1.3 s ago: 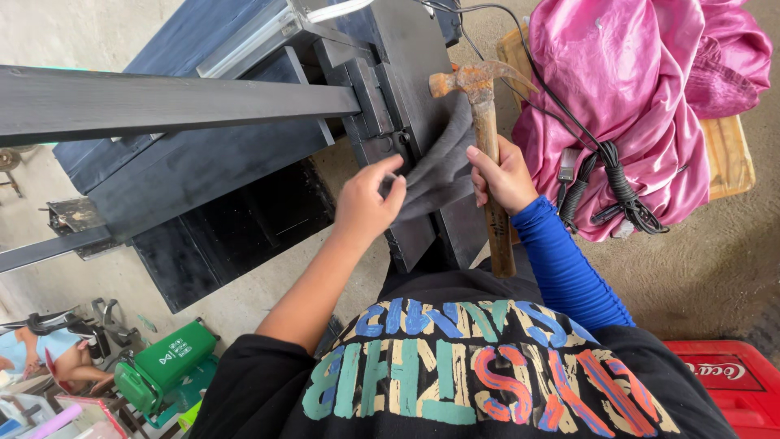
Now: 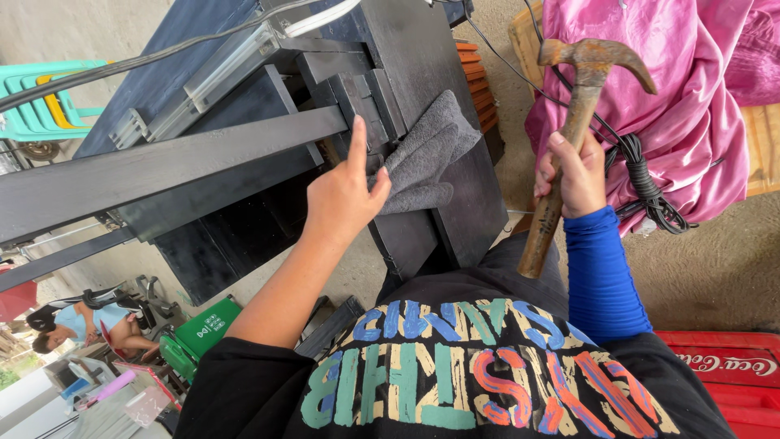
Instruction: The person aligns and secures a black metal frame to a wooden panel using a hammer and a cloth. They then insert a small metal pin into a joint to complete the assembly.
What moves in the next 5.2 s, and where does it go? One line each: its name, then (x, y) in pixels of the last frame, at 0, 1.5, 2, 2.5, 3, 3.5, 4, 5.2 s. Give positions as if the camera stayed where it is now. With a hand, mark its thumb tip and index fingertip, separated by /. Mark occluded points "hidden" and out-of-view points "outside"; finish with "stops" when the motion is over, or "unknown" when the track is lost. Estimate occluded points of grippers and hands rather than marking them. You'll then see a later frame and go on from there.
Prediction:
rusty claw hammer with wooden handle: (572, 132) (657, 98) stops
small dark metal pin: hidden hidden (379, 159) (378, 162) (381, 159) (379, 162) (389, 147) (377, 166)
left hand: (380, 172)/(355, 120) (370, 153)/(358, 145) (367, 171)/(356, 163) (368, 175)/(361, 168) stops
right hand: (556, 134)/(558, 144) (583, 70)/(605, 48) (382, 156)/(379, 145) (384, 158)/(379, 148) (387, 157)/(383, 146) (383, 156)/(382, 148) (401, 139)/(399, 130) (388, 151)/(386, 145)

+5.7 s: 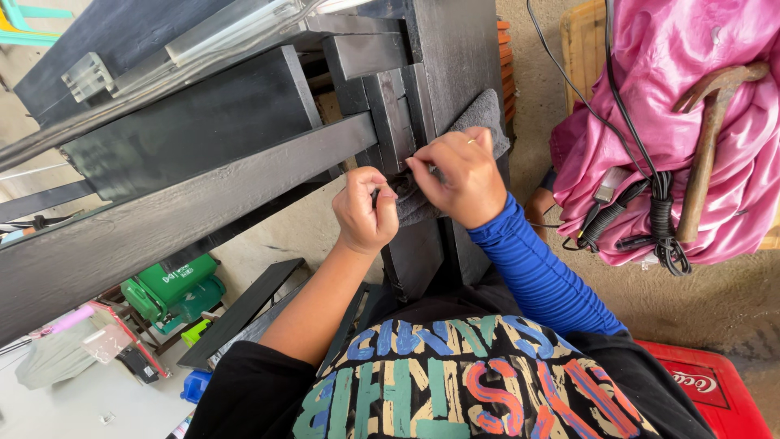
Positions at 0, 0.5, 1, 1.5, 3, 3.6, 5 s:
dark grey cloth: (481, 122) (481, 122) (481, 122) (481, 122) (481, 122) (461, 169) (479, 185)
small dark metal pin: (407, 171) (399, 176) (414, 161) (401, 181) hidden hidden (423, 156)
right hand: (415, 161)/(422, 160) (409, 166)/(408, 164) (427, 160)/(425, 153) (408, 165)/(408, 162) (475, 145)/(472, 151) (437, 164)/(422, 145) (542, 129)/(530, 122)

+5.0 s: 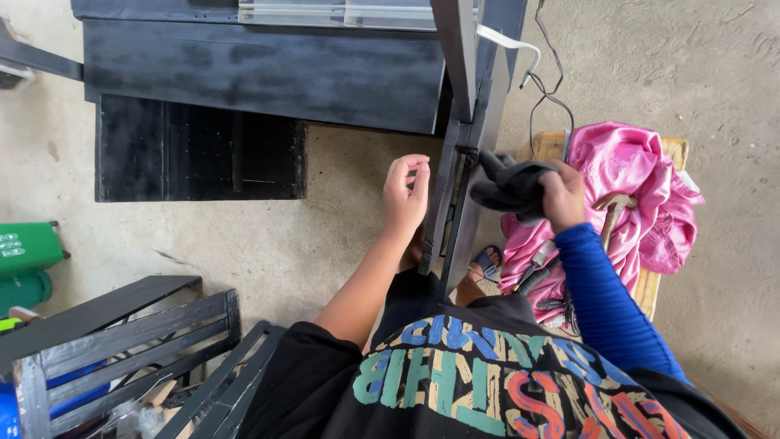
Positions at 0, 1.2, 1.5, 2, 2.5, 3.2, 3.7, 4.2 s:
dark grey cloth: (512, 185) (651, 283) (573, 273) (568, 251) (567, 241) (573, 258) (585, 264) hidden
left hand: (426, 166)/(426, 160) (546, 250)/(531, 245) (458, 189)/(460, 163) (442, 162)/(457, 128) (445, 170)/(460, 153) (463, 212)/(456, 203) (461, 256)/(451, 255) (372, 261)/(357, 266)
right hand: (541, 176)/(531, 172) (563, 283)/(573, 258) (567, 278)/(579, 258) (558, 259)/(567, 242) (556, 250)/(566, 234) (566, 265)/(576, 244) (592, 258)/(603, 239) (546, 230)/(598, 193)

